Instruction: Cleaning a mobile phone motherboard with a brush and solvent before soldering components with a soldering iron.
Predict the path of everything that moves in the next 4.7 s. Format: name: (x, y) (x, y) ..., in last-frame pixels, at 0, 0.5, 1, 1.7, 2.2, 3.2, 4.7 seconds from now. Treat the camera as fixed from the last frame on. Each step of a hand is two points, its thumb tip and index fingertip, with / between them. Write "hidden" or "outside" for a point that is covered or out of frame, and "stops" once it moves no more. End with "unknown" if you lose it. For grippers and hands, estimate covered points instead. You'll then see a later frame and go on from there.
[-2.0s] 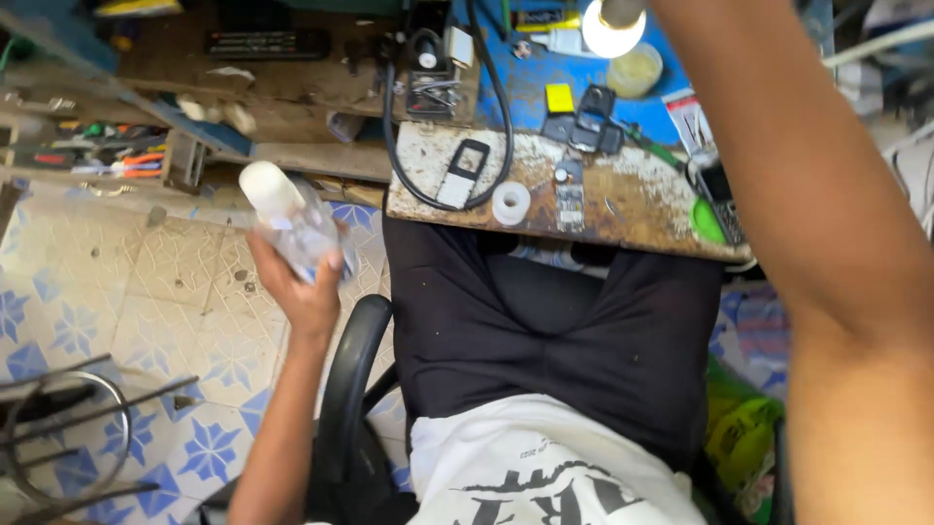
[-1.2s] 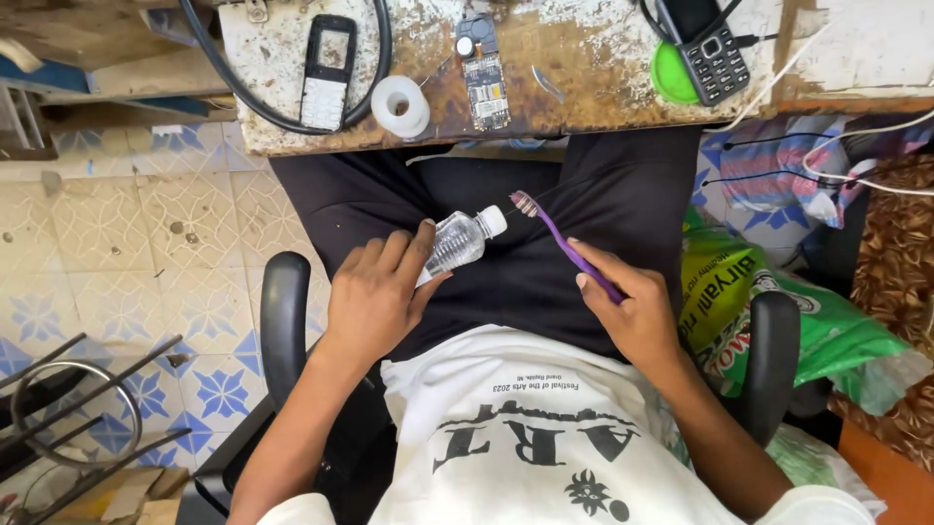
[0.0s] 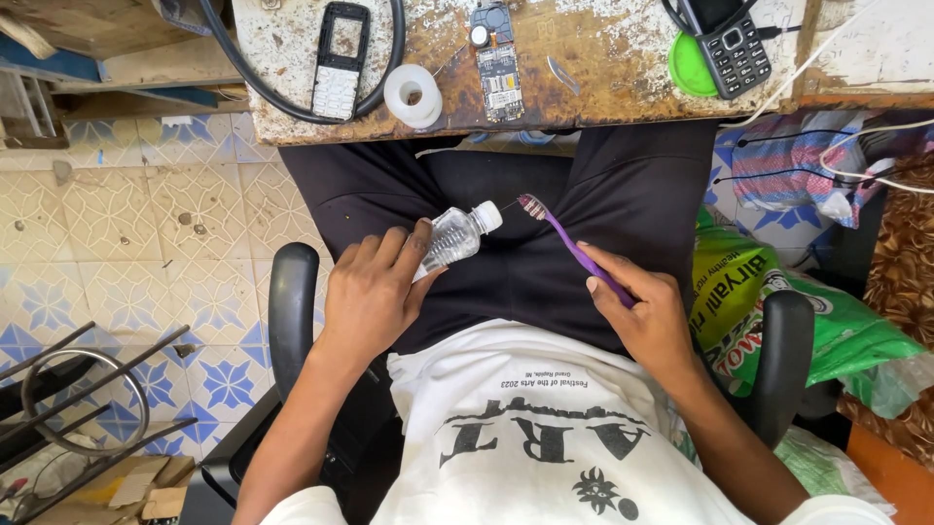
clear plastic solvent bottle: (448, 241) (407, 230) (211, 19) outside stops
purple toothbrush: (575, 249) (572, 240) (563, 236) (555, 173) (546, 165) (568, 166) (546, 174)
left hand: (442, 266)/(428, 225) (419, 262)/(389, 202) (250, 37)/(167, 0) (493, 137)/(499, 112) (499, 120)/(494, 98) (500, 128)/(501, 103) (474, 135)/(508, 112)
right hand: (593, 281)/(578, 244) (588, 270)/(573, 234) (577, 273)/(572, 246) (569, 210)/(559, 170) (561, 203)/(550, 165) (576, 197)/(573, 159) (564, 206)/(555, 173)

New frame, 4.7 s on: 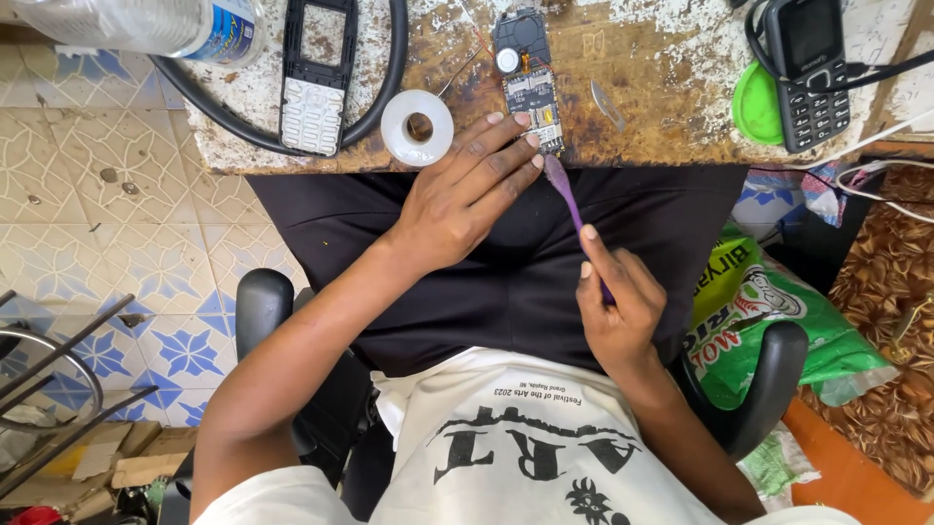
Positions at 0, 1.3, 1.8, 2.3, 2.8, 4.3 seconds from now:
purple toothbrush: (578, 223) (574, 219) (602, 216) (579, 221) (605, 211) (599, 221)
left hand: (509, 198)/(548, 162) (524, 173)/(526, 167) (525, 174)/(525, 166) (525, 174)/(528, 166) (526, 174)/(529, 166) (523, 174)/(521, 169)
right hand: (595, 262)/(590, 226) (593, 255)/(586, 221) (618, 254)/(610, 219) (605, 258)/(592, 225) (621, 252)/(612, 215) (611, 255)/(609, 226)

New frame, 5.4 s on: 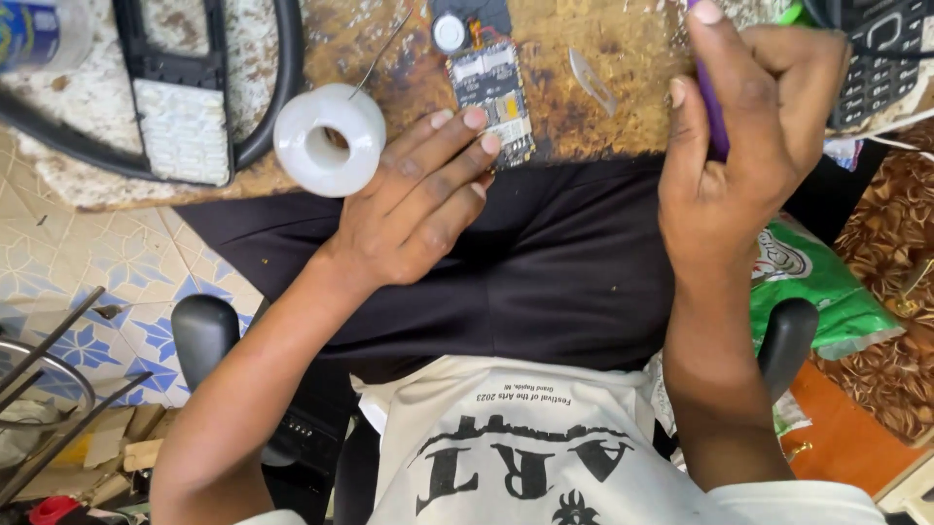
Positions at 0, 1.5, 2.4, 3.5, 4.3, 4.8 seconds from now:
purple toothbrush: (706, 80) outside stops
white solder wire spool: (330, 140) (330, 140) (330, 140) (330, 140) (347, 277) (396, 249)
small metal blade: (593, 82) (541, 167) (535, 163) (595, 103) stops
phone motherboard: (486, 80) (487, 64) (487, 60) (479, 48) stops
left hand: (492, 182)/(481, 182) (483, 185)/(480, 181) (485, 182)/(478, 179) (410, 181)/(252, 104) (370, 264)/(345, 284) (427, 233)/(413, 221)
right hand: (692, 68)/(707, 7) (559, 177)/(560, 164) (551, 163)/(546, 159) unknown

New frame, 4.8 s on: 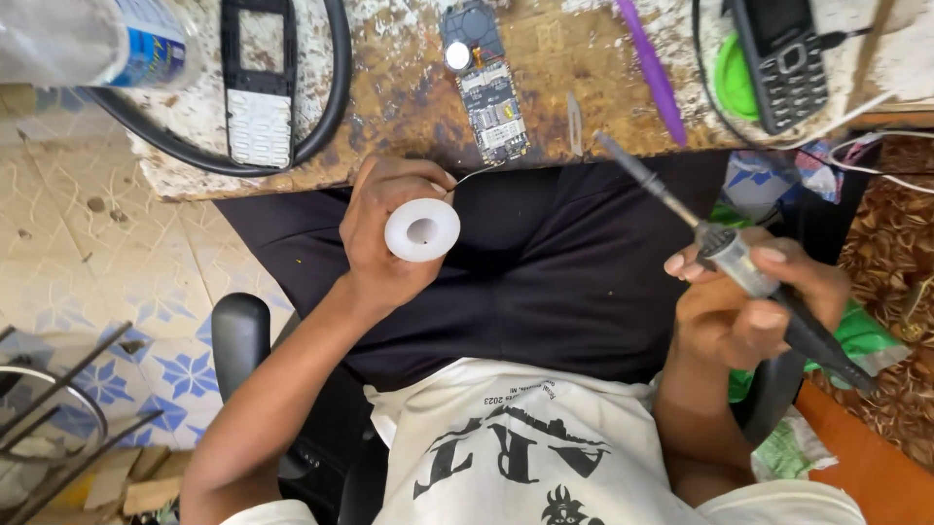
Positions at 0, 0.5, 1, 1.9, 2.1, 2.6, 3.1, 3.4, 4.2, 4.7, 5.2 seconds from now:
white solder wire spool: (422, 229) (433, 224) (448, 238) (467, 232) (467, 232) (470, 232) (473, 231) (472, 231) (467, 234) (459, 235) (457, 233)
soldering iron: (734, 260) (710, 189) (680, 175) (647, 173) (650, 174) (644, 176) (630, 187) stops
left hand: (447, 210)/(437, 200) (467, 180)/(444, 175) (474, 183)/(459, 178) (481, 172)/(475, 182) (483, 173)/(475, 183) (483, 172)/(476, 185) (484, 171)/(479, 186) (484, 175)/(478, 185) (480, 174)/(471, 178) (471, 176)/(461, 169) (471, 171)/(460, 167)
right hand: (760, 312)/(762, 265) (756, 200)/(723, 192) (730, 173)/(704, 175) (678, 169)/(683, 163) (677, 170)/(685, 165) (666, 177)/(681, 169) (659, 198)/(666, 187) (657, 195)/(666, 186) (658, 204)/(667, 192) stops

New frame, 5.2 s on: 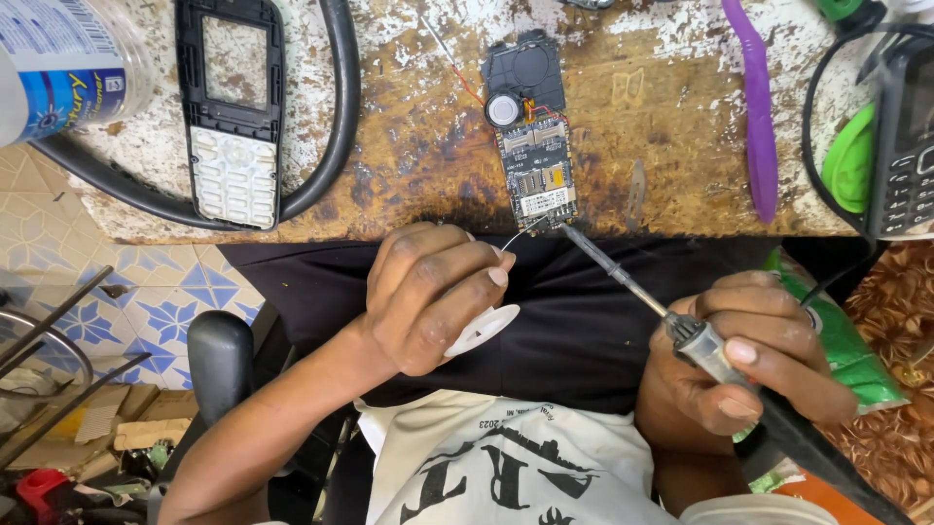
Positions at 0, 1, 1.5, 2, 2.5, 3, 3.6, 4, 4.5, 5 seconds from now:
white solder wire spool: (480, 327) (393, 288) (407, 241) (419, 240) (416, 230) stops
soldering iron: (706, 350) (800, 314) (797, 308) (773, 264) (784, 266) (772, 268) stops
left hand: (506, 261)/(496, 271) (436, 225)/(385, 234) (444, 198)/(383, 178) (499, 246)/(469, 199) (533, 340)/(534, 336) (512, 260)/(543, 237) (504, 264)/(542, 232) (500, 266)/(541, 235) (504, 267)/(542, 234) (496, 266)/(542, 234)
right hand: (749, 398)/(753, 352) (821, 346)/(817, 330) (871, 325)/(845, 305) (845, 242)/(820, 257) (861, 261)/(836, 253) (856, 296)/(831, 253) (853, 290)/(819, 250) (847, 291)/(818, 250) (855, 287)/(814, 254) (850, 274)/(816, 261)

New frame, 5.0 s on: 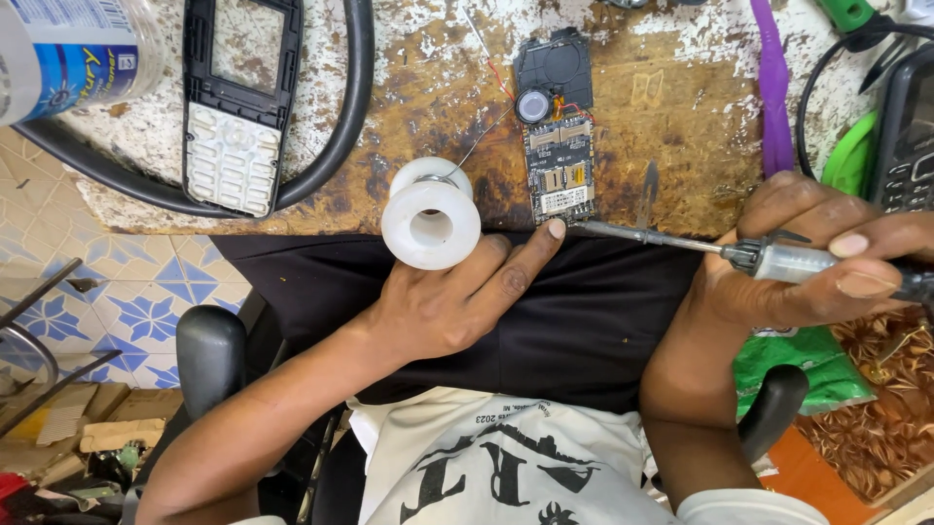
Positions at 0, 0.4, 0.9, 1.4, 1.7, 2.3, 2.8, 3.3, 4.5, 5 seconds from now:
right hand: (857, 269)/(819, 257) (857, 256)/(822, 243) (799, 249)/(843, 237) (864, 252)/(826, 240) (864, 249)/(830, 236) (868, 252)/(829, 242) (870, 243)/(832, 240) (869, 243)/(836, 241) (864, 261)/(827, 244) (861, 260)/(830, 248)

